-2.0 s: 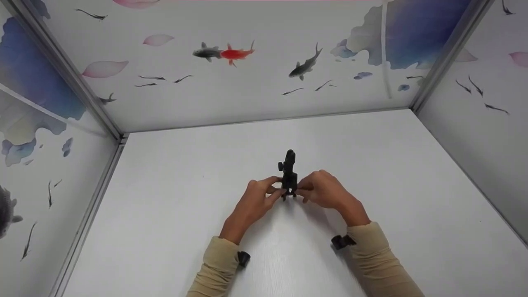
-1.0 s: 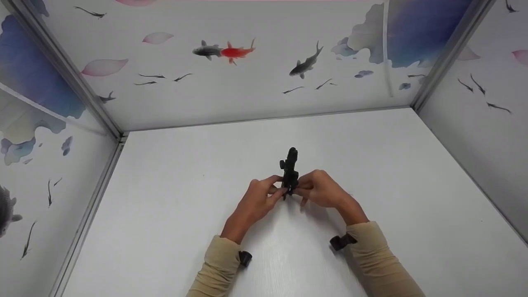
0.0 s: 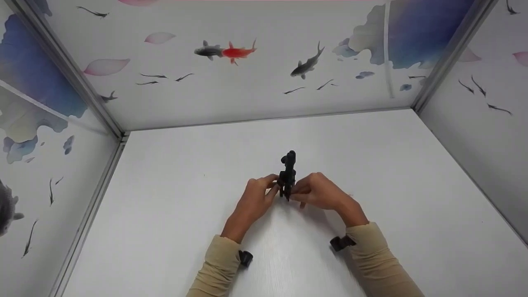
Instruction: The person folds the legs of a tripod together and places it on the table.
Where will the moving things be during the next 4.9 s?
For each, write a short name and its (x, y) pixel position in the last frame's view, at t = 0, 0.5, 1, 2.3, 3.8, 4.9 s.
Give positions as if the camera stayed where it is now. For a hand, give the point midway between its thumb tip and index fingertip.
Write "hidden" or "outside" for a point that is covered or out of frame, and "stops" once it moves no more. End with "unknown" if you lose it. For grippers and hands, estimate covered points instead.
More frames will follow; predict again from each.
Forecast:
left hand: (286, 183) (292, 191) (292, 190) (292, 192) (291, 194) (294, 164)

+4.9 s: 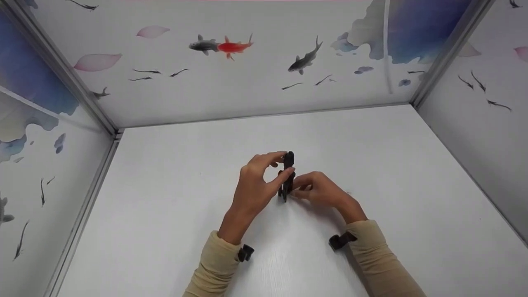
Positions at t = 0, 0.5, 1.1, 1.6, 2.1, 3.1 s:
black mini tripod: (287, 178) (284, 177) (276, 174) (272, 175) (272, 183) (273, 185)
left hand: (292, 163) (286, 162) (263, 161) (251, 166) (249, 178) (248, 187)
right hand: (294, 193) (294, 191) (299, 185) (303, 183) stops

